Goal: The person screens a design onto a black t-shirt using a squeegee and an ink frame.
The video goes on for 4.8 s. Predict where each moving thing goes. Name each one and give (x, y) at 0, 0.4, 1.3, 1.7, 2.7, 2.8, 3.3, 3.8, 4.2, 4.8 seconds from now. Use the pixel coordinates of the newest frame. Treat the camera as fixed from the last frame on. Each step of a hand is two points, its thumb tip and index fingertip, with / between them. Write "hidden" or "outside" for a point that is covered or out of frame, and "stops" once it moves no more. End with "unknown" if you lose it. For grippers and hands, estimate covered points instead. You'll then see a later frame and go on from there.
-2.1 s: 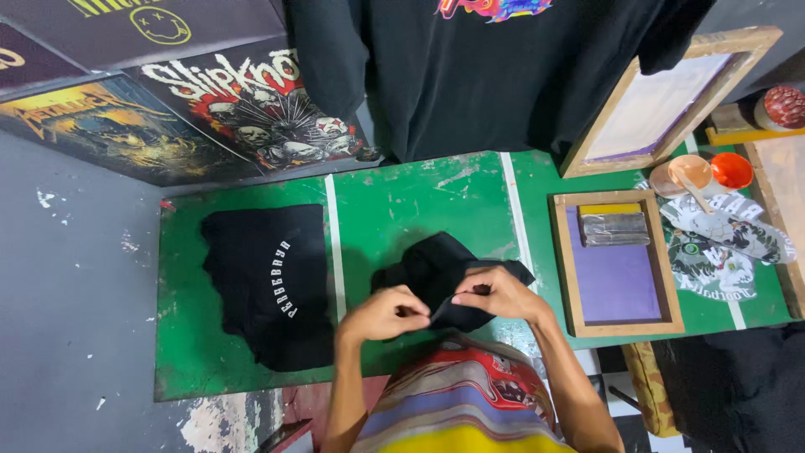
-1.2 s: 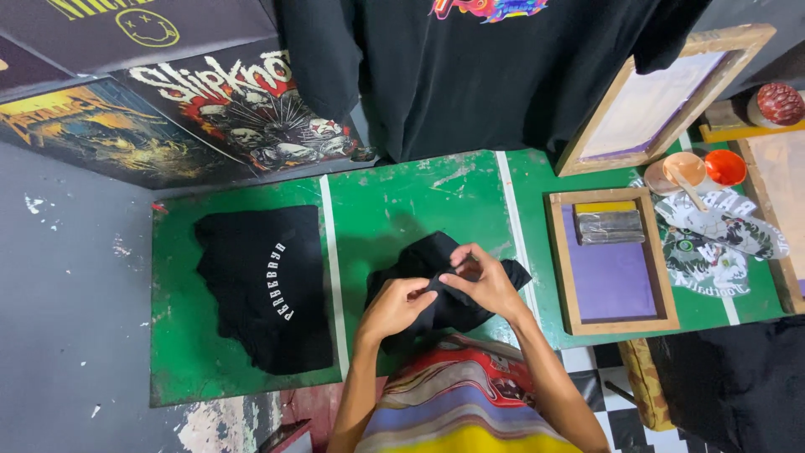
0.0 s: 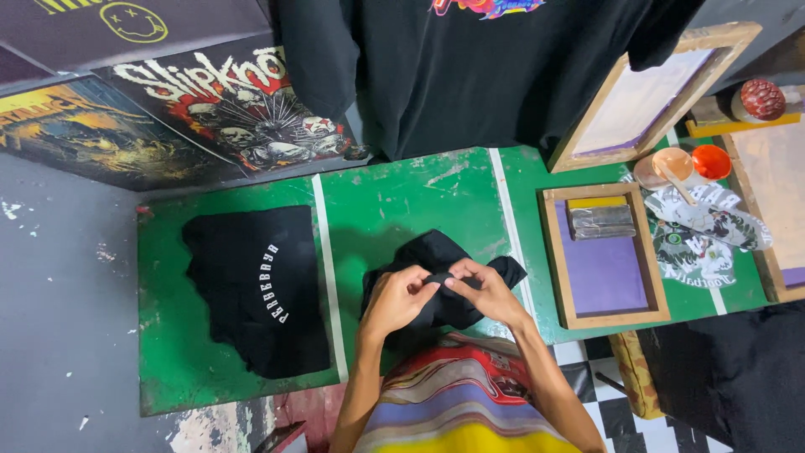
left hand: (435, 285)/(428, 283) (420, 274)/(417, 269) (426, 287)/(424, 281) (440, 299)/(435, 291) (396, 292)/(392, 288) (436, 308)/(434, 276) (423, 303)/(419, 276) (418, 312)/(415, 297) (401, 299)/(390, 302) (426, 306)/(414, 310)
right hand: (447, 284)/(450, 279) (448, 286)/(449, 286) (465, 296)/(469, 301) (454, 302)/(447, 296) (460, 305)/(467, 312) (450, 305)/(454, 310) (455, 298)/(458, 298) (450, 305)/(450, 301) (487, 272)/(486, 266) (445, 298)/(442, 285)

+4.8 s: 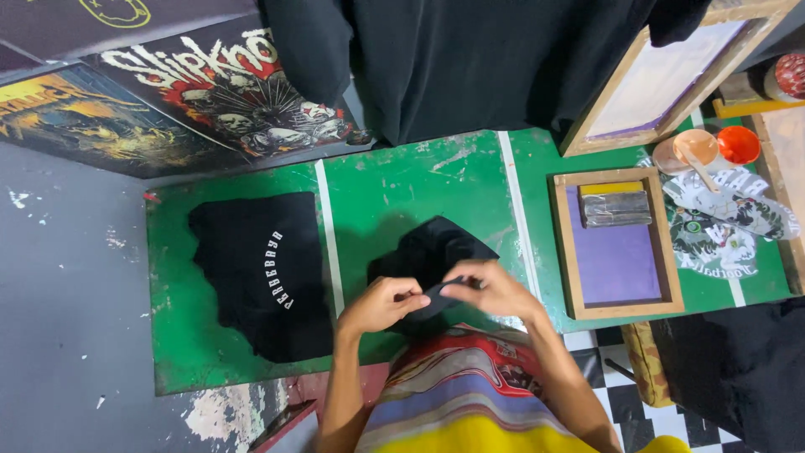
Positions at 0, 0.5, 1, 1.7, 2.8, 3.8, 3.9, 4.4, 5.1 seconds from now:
left hand: (426, 302)/(414, 306) (439, 300)/(431, 293) (435, 300)/(432, 292) (434, 304)/(427, 299) (424, 283)/(418, 273) (448, 301)/(445, 289) (445, 299)/(443, 290) (450, 306)/(444, 298) (440, 304)/(435, 304)
right hand: (445, 295)/(441, 281) (453, 290)/(448, 282) (449, 296)/(444, 258) (445, 309)/(437, 297) (466, 290)/(465, 287) (451, 311)/(448, 289) (453, 307)/(453, 297) (458, 300)/(455, 294) (483, 293)/(490, 296)

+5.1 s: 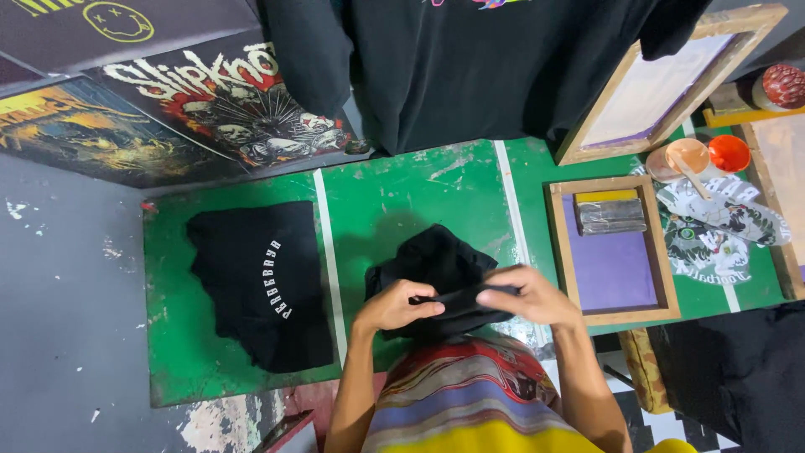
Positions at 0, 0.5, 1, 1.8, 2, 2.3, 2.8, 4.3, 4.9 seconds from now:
plain black t-shirt: (438, 277) (431, 269) (435, 275) (439, 276) (433, 269) (438, 274) (436, 273) (446, 278) (442, 298)
left hand: (440, 310)/(435, 310) (445, 311)/(434, 310) (438, 305)/(417, 304) (431, 299)/(427, 297) (443, 302)/(437, 298) (438, 300)/(430, 303) (426, 278)/(417, 276) (404, 274)/(382, 246) (396, 262)/(393, 256)
right hand: (482, 300)/(489, 302) (451, 318)/(444, 296) (468, 284)/(472, 257) (486, 288)/(485, 285) (450, 319)/(445, 292) (466, 294)/(470, 293) (443, 279)/(444, 245) (451, 285)/(482, 293) (454, 281)/(462, 273)

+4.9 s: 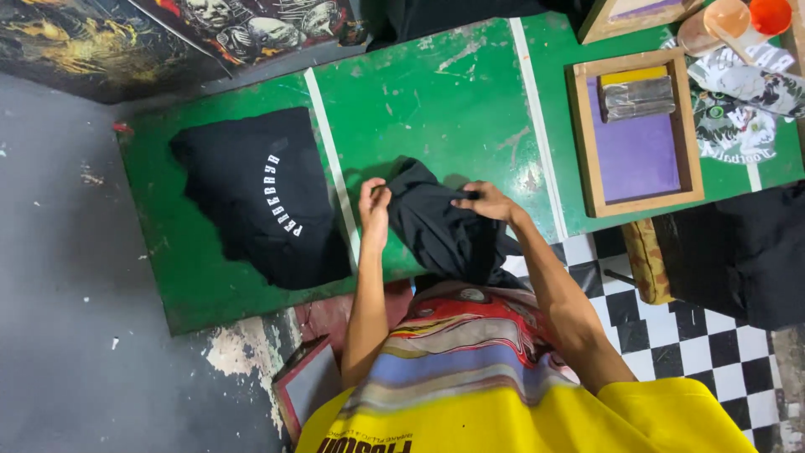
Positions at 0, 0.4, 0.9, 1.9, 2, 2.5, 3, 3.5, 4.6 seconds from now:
plain black t-shirt: (443, 224) (471, 239) (506, 266) (515, 285) (513, 298) (527, 289) (523, 282) (497, 272) (438, 154)
left hand: (391, 189)/(387, 182) (429, 240)/(403, 206) (454, 263)/(436, 255) (432, 292)/(407, 267) (446, 300)/(435, 283) (409, 318)/(395, 296) (380, 322)/(380, 318) (376, 295)/(351, 293) (365, 110)/(344, 96)
right hand: (456, 205)/(463, 195) (517, 206)/(519, 197) (563, 256)/(569, 231) (593, 271)/(597, 267) (595, 280)/(599, 269) (639, 235)/(640, 223) (660, 228)/(658, 217) (630, 239)/(627, 224) (464, 96)/(477, 67)

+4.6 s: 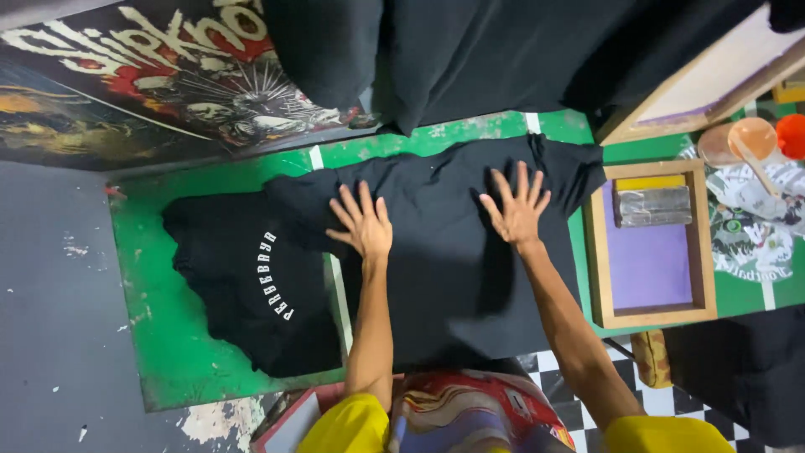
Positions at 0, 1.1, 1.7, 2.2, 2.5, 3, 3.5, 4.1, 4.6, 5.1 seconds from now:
plain black t-shirt: (450, 252) (450, 247) (471, 255) (464, 232) (457, 224) (452, 218) (457, 228) (463, 240) stops
left hand: (381, 200)/(362, 183) (389, 321)/(385, 325) (380, 322)/(372, 315) (394, 197)/(375, 180) (381, 171)/(363, 153) (386, 309)/(377, 313) (380, 312)/(376, 314) (389, 322)/(376, 320) (386, 321)/(376, 320) (374, 330)/(367, 329)
right hand: (481, 199)/(496, 172) (385, 167)/(393, 160) (382, 165)/(396, 128) (471, 199)/(492, 167) (467, 181)/(486, 149) (529, 271)/(548, 251) (524, 293)/(547, 268) (531, 297)/(552, 271) stops

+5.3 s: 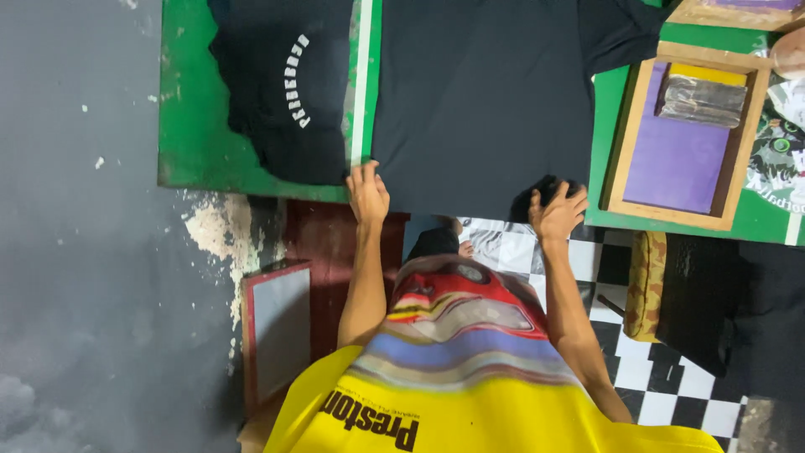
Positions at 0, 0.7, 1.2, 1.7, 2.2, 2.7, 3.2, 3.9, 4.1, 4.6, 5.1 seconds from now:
plain black t-shirt: (482, 101) (506, 80) (508, 97) (502, 101) (479, 112) (491, 103) (486, 115) (488, 97) (487, 98) (475, 88) (475, 79)
left hand: (376, 177)/(371, 163) outside outside outside outside (407, 146)/(396, 131) (398, 173)/(391, 179) (418, 152)/(405, 135) (437, 96)/(431, 76) (447, 21)/outside (447, 15)/outside
right hand: (533, 193)/(562, 181) (548, 189)/(566, 191) (552, 200)/(566, 203) (547, 209)/(553, 213) (531, 250)/(525, 252) (542, 223)/(542, 233) (556, 194)/(559, 200) (554, 178)/(578, 170) (530, 108)/(551, 93) (500, 43)/(533, 8) (502, 30)/outside

